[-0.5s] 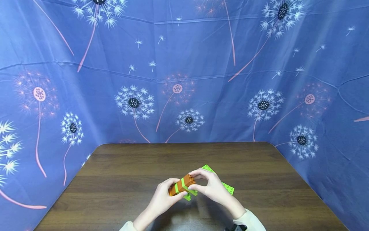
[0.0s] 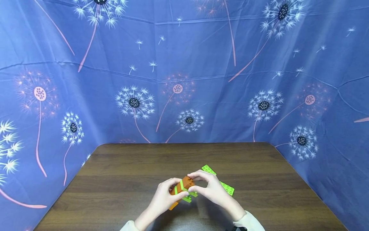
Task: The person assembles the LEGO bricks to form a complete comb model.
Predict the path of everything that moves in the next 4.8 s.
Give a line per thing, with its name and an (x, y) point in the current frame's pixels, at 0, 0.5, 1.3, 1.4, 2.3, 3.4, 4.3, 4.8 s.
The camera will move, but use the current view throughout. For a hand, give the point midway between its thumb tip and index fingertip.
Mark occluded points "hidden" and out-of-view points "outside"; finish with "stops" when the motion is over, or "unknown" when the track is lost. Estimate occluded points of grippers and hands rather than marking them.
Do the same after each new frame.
lime green LEGO plate: (227, 189) (227, 189) (224, 188) (224, 188) (224, 186) (219, 180) (210, 178) (204, 180)
right hand: (192, 184) (209, 180) (226, 187) (227, 188) (226, 190) (221, 181) (211, 179) (205, 182)

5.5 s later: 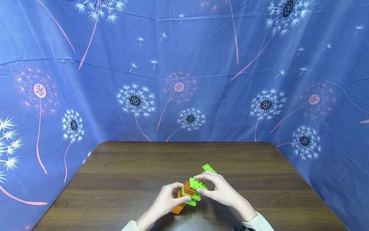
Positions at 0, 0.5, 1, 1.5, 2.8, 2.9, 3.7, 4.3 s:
orange and green LEGO comb assembly: (184, 195) (184, 196) (184, 196) (184, 196) (182, 200) (183, 200) (174, 195) (159, 193)
lime green LEGO plate: (198, 185) (196, 186) (195, 186) (195, 187) (190, 190) (191, 190) (181, 183) (164, 175)
left hand: (192, 197) (192, 197) (193, 197) (193, 197) (189, 201) (189, 201) (180, 195) (164, 188)
right hand: (199, 187) (197, 189) (196, 188) (195, 190) (189, 194) (189, 195) (190, 184) (182, 183)

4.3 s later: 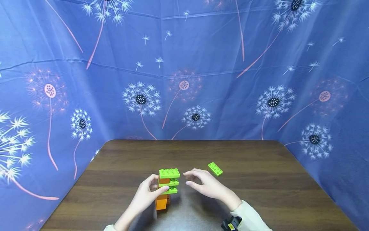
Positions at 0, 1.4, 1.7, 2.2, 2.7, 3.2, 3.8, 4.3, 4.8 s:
orange and green LEGO comb assembly: (165, 191) (156, 191) (155, 190) (156, 191) (165, 191) (175, 192) (185, 195) (187, 196) (187, 197)
lime green LEGO plate: (169, 173) (158, 173) (158, 173) (160, 173) (169, 175) (180, 178) (188, 182) (191, 185) (191, 185)
dark orange square LEGO brick: (168, 200) (168, 200) (166, 198) (169, 197) (181, 189) (195, 186) (208, 180) (209, 172) (193, 173)
left hand: (169, 186) (159, 185) (159, 185) (160, 185) (169, 186) (179, 188) (188, 193) (191, 195) (191, 196)
right hand: (187, 181) (171, 200) (169, 203) (172, 200) (184, 192) (198, 188) (209, 181) (210, 174) (197, 175)

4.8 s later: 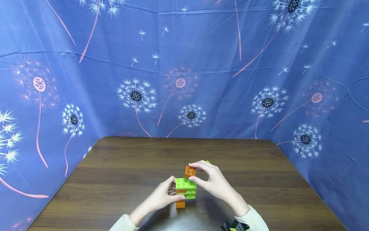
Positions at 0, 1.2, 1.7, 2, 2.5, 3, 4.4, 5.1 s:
dark orange square LEGO brick: (190, 172) (181, 181) (181, 181) (180, 180) (181, 182) (181, 182) stops
right hand: (192, 174) (183, 183) (183, 183) (182, 184) (182, 185) (198, 171) (214, 169) (213, 170)

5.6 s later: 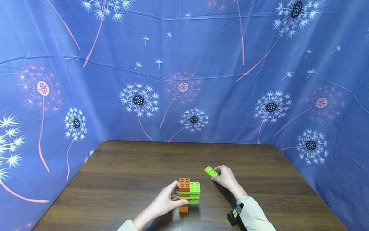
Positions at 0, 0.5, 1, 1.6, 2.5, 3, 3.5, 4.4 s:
lime green LEGO plate: (212, 172) (212, 173) (214, 172) (207, 168) (190, 181) stops
left hand: (189, 199) (189, 200) (189, 200) (189, 199) (188, 199) (189, 199) (189, 199) (187, 183)
right hand: (217, 176) (217, 177) (219, 176) (210, 170) (193, 184) stops

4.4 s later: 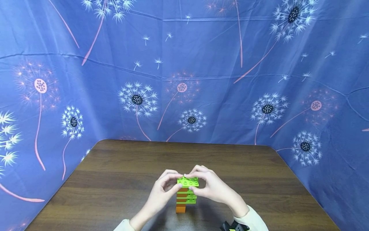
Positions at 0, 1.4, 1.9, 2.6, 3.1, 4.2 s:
lime green LEGO plate: (187, 192) (188, 194) (188, 193) (192, 179) (192, 180) (191, 187)
lime green LEGO plate: (188, 182) (188, 182) (188, 182) (191, 169) (192, 172) (191, 181)
dark orange square LEGO brick: (183, 190) (182, 191) (183, 190) (187, 174) (188, 176) (187, 183)
left hand: (185, 183) (184, 184) (183, 196) (188, 189) (189, 192) (188, 200)
right hand: (190, 185) (194, 183) (196, 197) (201, 190) (201, 192) (199, 199)

